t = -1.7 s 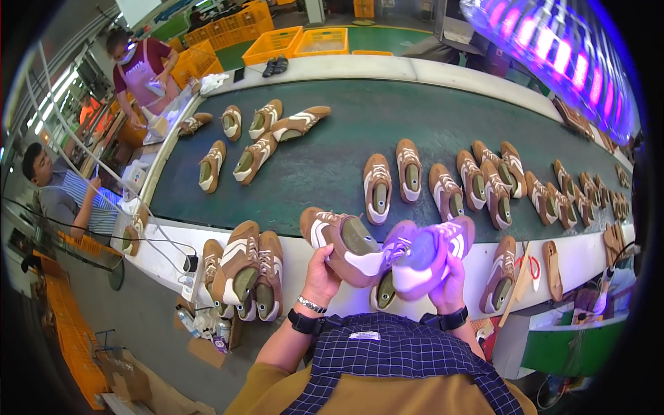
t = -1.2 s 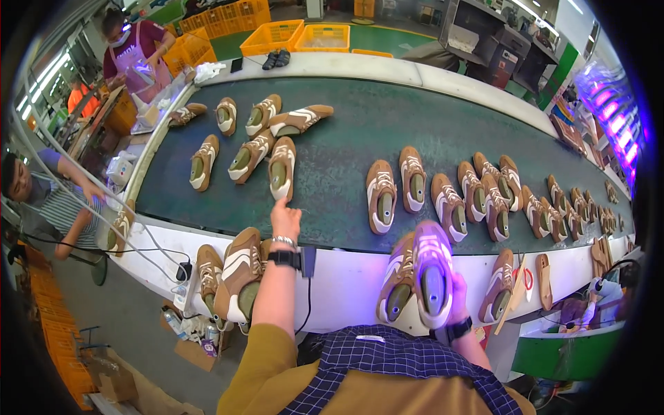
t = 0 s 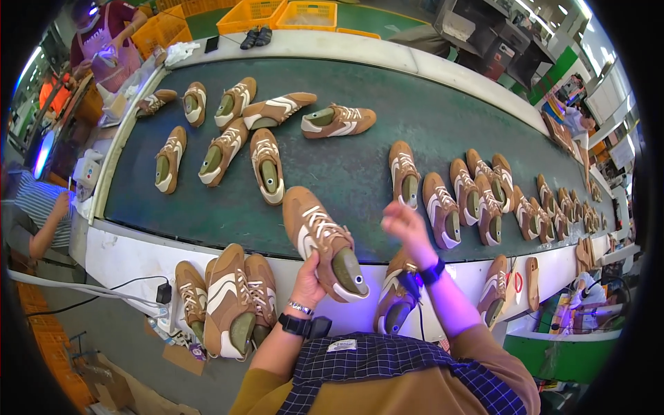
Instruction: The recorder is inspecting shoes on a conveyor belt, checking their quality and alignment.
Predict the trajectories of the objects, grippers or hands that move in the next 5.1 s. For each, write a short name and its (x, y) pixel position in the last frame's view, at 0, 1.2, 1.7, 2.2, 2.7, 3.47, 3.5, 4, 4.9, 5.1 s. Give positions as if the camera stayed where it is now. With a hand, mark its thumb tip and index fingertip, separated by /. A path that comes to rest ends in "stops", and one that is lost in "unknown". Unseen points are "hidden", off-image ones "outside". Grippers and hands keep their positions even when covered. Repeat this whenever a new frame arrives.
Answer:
brown sneaker with white stripes: (397, 293) (397, 293) (397, 293) (397, 293) (397, 293) (397, 293) (397, 293) (397, 293) (425, 289) (422, 288)
brown sneaker with white stripes: (324, 244) (385, 263) (413, 280) (378, 261) (385, 262) (386, 267) (387, 267) (388, 276) (297, 157) (297, 157)
brown sneaker with white stripes: (404, 174) (457, 263) (462, 294) (476, 274) (475, 274) (479, 276) (480, 276) (471, 276) (429, 138) (393, 128)
left hand: (315, 251)/(334, 236) (382, 299)/(409, 273) (421, 291)/(433, 279) (393, 277)/(389, 257) (399, 278)/(394, 258) (402, 281)/(400, 263) (403, 282)/(401, 263) (396, 282)/(398, 267) (433, 306)/(433, 271) (429, 309)/(441, 286)
right hand: (386, 227)/(388, 210) (468, 328)/(479, 277) (485, 304)/(463, 289) (499, 279)/(486, 264) (498, 279)/(485, 268) (503, 284)/(491, 271) (504, 284)/(492, 271) (499, 283)/(487, 269) (475, 152)/(452, 147) (455, 189)/(447, 183)

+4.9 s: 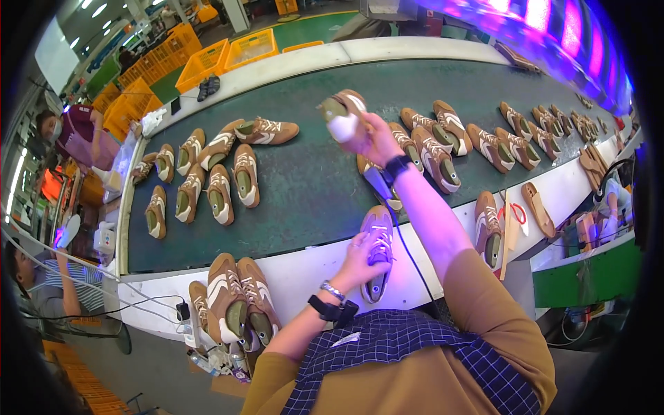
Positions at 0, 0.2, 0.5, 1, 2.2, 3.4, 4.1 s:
brown sneaker with white stripes: (376, 252) (377, 253) (356, 252) (294, 265) stops
brown sneaker with white stripes: (344, 117) (311, 123) stops
brown sneaker with white stripes: (376, 178) (376, 178) (376, 178) (383, 176) (343, 242) (358, 242) (361, 243)
brown sneaker with white stripes: (406, 146) (406, 146) (406, 146) (406, 146) (396, 154) (412, 207) (438, 222)
thin white marking pen: hidden hidden hidden hidden (411, 162) (446, 200) hidden
left hand: (387, 267)/(379, 233) (392, 271)/(396, 246) (369, 273)/(368, 249) (333, 260)/(326, 251) (330, 248)/(338, 236) (343, 269)/(356, 238) (339, 245)/(349, 227)
right hand: (365, 112)/(349, 117) (360, 152)/(363, 149) (410, 205)/(412, 199) (379, 193)/(391, 185) (399, 180)/(403, 172) (434, 262)/(433, 212) (448, 220)/(430, 209)

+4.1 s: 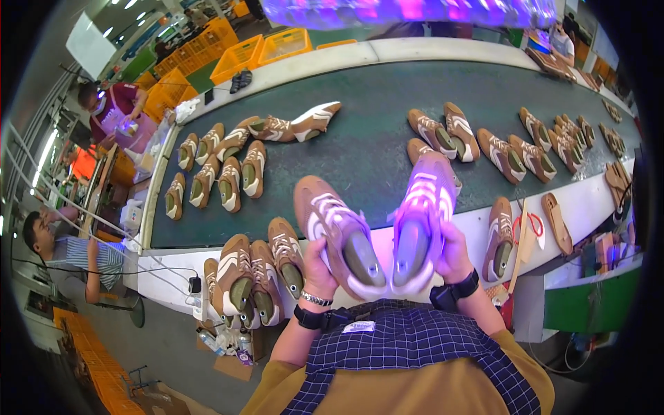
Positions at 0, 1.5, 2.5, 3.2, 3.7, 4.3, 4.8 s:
brown sneaker with white stripes: (338, 237) (336, 229) (358, 242) (365, 247) (379, 235) (368, 246) (347, 245)
brown sneaker with white stripes: (423, 223) (435, 221) (423, 238) (394, 260) stops
brown sneaker with white stripes: (498, 239) (498, 239) (498, 239) (500, 237) (481, 235) (411, 234) (474, 237)
left hand: (320, 237)/(337, 221) (317, 229)/(331, 218) (332, 233)/(348, 219) (340, 236)/(354, 227) (355, 239)/(369, 224) (346, 255)/(372, 237) (328, 254)/(349, 235)
right hand: (438, 222)/(421, 209) (445, 219)/(435, 209) (434, 230)/(416, 223) (502, 245)/(519, 238) (493, 252)/(491, 239) (436, 231)/(413, 225) (493, 238)/(472, 231)

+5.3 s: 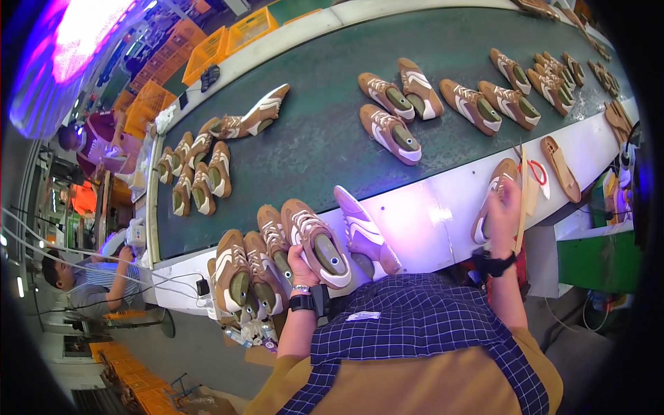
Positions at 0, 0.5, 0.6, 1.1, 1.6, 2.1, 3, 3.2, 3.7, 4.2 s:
brown sneaker with white stripes: (365, 232) (380, 223) (392, 215) (439, 183) (439, 183) (439, 183) (407, 182) (390, 183) (407, 207) (436, 183)
brown sneaker with white stripes: (390, 134) (390, 134) (390, 134) (391, 132) (394, 113) (361, 190) (356, 208) (343, 206) (348, 220) (339, 206)
thin white marking pen: hidden (378, 180) (407, 169) (424, 123) (422, 155) (416, 209) (438, 178) (446, 164) hidden hidden
left hand: (300, 244)/(313, 230) (301, 248)/(315, 232) (303, 249)/(314, 235) (312, 249)/(316, 239) (331, 210)/(326, 198) (327, 195)/(353, 180) (332, 208)/(353, 195) (318, 210)/(343, 188) (325, 215)/(344, 198) (313, 211)/(325, 194)
right hand: (491, 198)/(501, 185) (373, 216)/(375, 190) (395, 204)/(400, 178) (405, 144)/(415, 129) (402, 141)/(402, 130) (402, 230)/(397, 199) (414, 232)/(426, 196) (427, 226)/(434, 181) (428, 202)/(403, 198) (448, 175)/(432, 165)

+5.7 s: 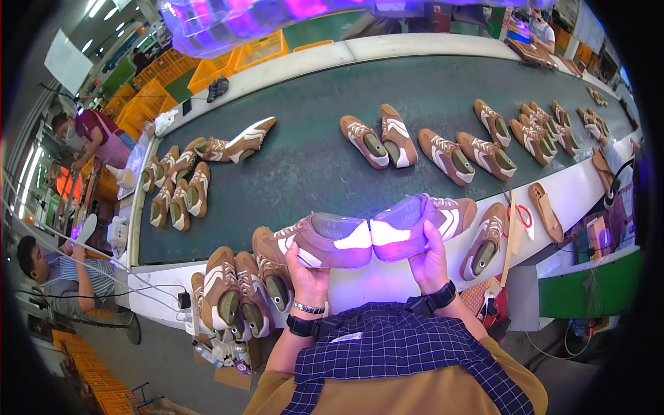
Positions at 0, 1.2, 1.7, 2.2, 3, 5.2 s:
brown sneaker with white stripes: (422, 225) (429, 243) (430, 240) (391, 214) (408, 210) (419, 211)
brown sneaker with white stripes: (316, 241) (353, 271) stops
brown sneaker with white stripes: (220, 288) (225, 288) (224, 287) (281, 243) (302, 237) (309, 238)
left hand: (293, 243)/(305, 230) (209, 285)/(198, 280) (219, 288)/(229, 284) (276, 253)/(279, 233) (300, 243)/(305, 230) (314, 244)/(317, 232)
right hand: (430, 223)/(420, 211) (437, 231)/(416, 241) (440, 229)/(419, 232) (406, 209)/(390, 194) (417, 209)/(403, 197) (423, 214)/(414, 201)

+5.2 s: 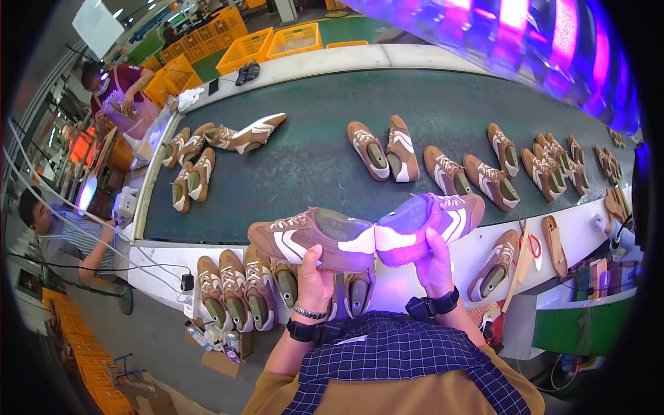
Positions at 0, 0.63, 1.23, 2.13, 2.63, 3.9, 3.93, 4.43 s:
brown sneaker with white stripes: (428, 227) (413, 237) (378, 174) (332, 104) stops
brown sneaker with white stripes: (359, 285) (359, 285) (361, 279) (365, 270) (378, 263) (340, 258) stops
brown sneaker with white stripes: (313, 240) (258, 180) stops
brown sneaker with white stripes: (368, 149) (368, 149) (379, 168) (400, 206) (422, 259) (442, 249) stops
left hand: (317, 248)/(322, 234) (264, 206)/(268, 206) (350, 290)/(347, 278) (371, 307)/(353, 286) (370, 292)/(363, 269) (329, 263)/(330, 250) (330, 263)/(330, 250) (333, 260)/(334, 247)
right hand: (433, 232)/(425, 217) (431, 231)/(408, 231) (363, 156)/(373, 145) (435, 209)/(405, 202) (436, 277)/(428, 253) (457, 246)/(445, 232) stops

